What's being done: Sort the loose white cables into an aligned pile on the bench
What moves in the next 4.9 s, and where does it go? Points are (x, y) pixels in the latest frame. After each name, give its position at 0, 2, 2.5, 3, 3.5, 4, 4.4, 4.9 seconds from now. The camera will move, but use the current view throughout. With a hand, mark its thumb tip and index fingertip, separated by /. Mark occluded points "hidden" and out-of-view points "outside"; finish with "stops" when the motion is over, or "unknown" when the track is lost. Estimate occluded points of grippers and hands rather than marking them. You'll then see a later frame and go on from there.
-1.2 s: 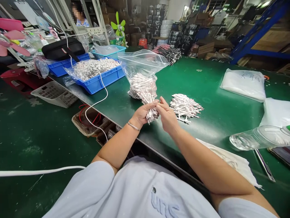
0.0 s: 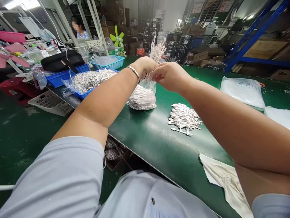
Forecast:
bunch of short white cables: hidden hidden hidden hidden hidden (188, 99) (183, 93) (195, 124)
left hand: (155, 75)/(154, 74) (147, 71)/(142, 77) (183, 107)/(192, 103) (185, 110)/(186, 108) (186, 104)/(188, 104) (189, 104)/(187, 103) (188, 96)/(185, 99) (208, 118)/(204, 131)
right hand: (156, 78)/(149, 79) (183, 103)/(182, 100) (179, 128)/(177, 120) (170, 125)/(174, 112) (186, 121)/(184, 121) unknown

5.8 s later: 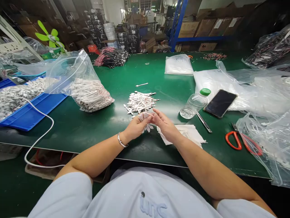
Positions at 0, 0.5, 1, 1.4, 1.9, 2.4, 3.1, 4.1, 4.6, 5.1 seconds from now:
left hand: (154, 118)/(156, 121) (151, 116)/(152, 118) (146, 116)/(148, 114) (144, 116)/(148, 113) (144, 114)/(147, 111) (143, 113)/(146, 111) (143, 112)/(147, 109) (146, 117)/(151, 113) (146, 117)/(152, 114) (145, 115)/(149, 112)
right hand: (153, 116)/(149, 110) (143, 129)/(143, 136) (147, 127)/(150, 131) (148, 124)/(152, 131) (146, 126)/(149, 131) (148, 123)/(150, 125) (143, 128)/(146, 132) (140, 132)/(140, 135) (141, 132)/(143, 133) (140, 135)/(142, 134)

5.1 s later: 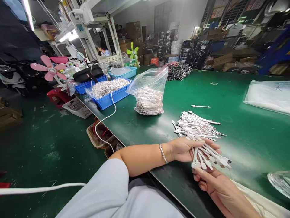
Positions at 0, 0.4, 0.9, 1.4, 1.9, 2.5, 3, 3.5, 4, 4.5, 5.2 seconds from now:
bunch of short white cables: (205, 154) (209, 153) (211, 151) (207, 150) (214, 148) (222, 161) (219, 160) (177, 141) (154, 131) (152, 124) (152, 124)
left hand: (203, 143)/(212, 143) (203, 139)/(213, 140) (207, 142)/(213, 141) (201, 141)/(210, 141) (215, 153)/(224, 154) (216, 148)/(205, 120) (217, 154)/(208, 147) (220, 207)/(229, 188) (157, 137)/(156, 125) (198, 104)/(199, 103) (172, 123)/(173, 125)
right hand: (191, 164)/(190, 162) (192, 163)/(192, 168) (191, 165)/(191, 177) (218, 154)/(215, 160) (237, 154)/(210, 172) (205, 169)/(195, 159) (198, 167)/(191, 157) (201, 167)/(199, 181) (185, 177)/(178, 169) stops

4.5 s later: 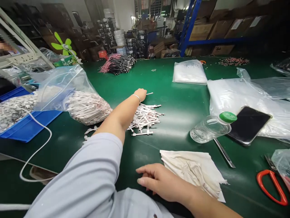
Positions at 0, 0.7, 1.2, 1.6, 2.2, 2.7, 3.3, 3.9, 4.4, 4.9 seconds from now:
small bunch of white cables: hidden (130, 126) (142, 132) (150, 140) (158, 150) (156, 151) (158, 150) (158, 149) (151, 171) (152, 167)
left hand: (144, 96)/(145, 95) (125, 124)/(127, 126) (135, 135)/(136, 137) (148, 149)/(149, 151) (156, 167)/(156, 162) (155, 174)/(157, 169) (154, 147)/(156, 161) (158, 169)/(157, 169) (147, 150)/(157, 145) (145, 147)/(154, 142)
right hand: (139, 180)/(135, 172) (139, 179)/(135, 173) (140, 179)/(135, 172) (150, 150)/(149, 145) (156, 147)/(160, 148) (155, 150)/(157, 149) (155, 148)/(160, 149) (156, 148)/(159, 149) (155, 173)/(145, 175) (156, 167)/(145, 162)

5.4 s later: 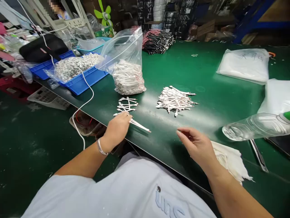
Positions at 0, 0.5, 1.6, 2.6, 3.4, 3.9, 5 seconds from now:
small bunch of white cables: (137, 125) (131, 109) hidden hidden hidden hidden hidden
handful of short white cables: hidden hidden hidden (191, 84) (194, 131) (190, 127) (185, 126)
left hand: (129, 120)/(134, 119) (127, 111)/(128, 98) unknown
right hand: (177, 133)/(177, 131) (172, 135)/(171, 134) (169, 137)/(166, 137) (175, 128)/(170, 123) (194, 147)/(190, 111) (197, 113)/(185, 117) (199, 110)/(191, 116)

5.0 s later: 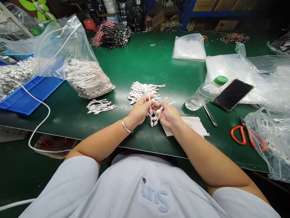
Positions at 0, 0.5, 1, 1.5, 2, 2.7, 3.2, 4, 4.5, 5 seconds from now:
handful of short white cables: (155, 113) (159, 110) (158, 108) (167, 102) (153, 104) (150, 115) (148, 112) (148, 112) (152, 109) (144, 114)
left hand: (153, 101)/(154, 97) (151, 97)/(148, 86) (154, 103)/(148, 95) (164, 116)/(162, 109) (145, 94)/(145, 93) (157, 123)/(163, 117) (154, 105)/(156, 105) (148, 100)/(147, 109) (149, 96)/(153, 104) (146, 102)/(149, 101)
right hand: (162, 95)/(158, 102) (155, 100)/(153, 104) (152, 102)/(151, 107) (159, 99)/(156, 105) (146, 107)/(144, 110) (143, 120)/(139, 117) (140, 120)/(142, 125) (142, 120)/(144, 123) (145, 116)/(145, 120) (144, 121)/(144, 122)

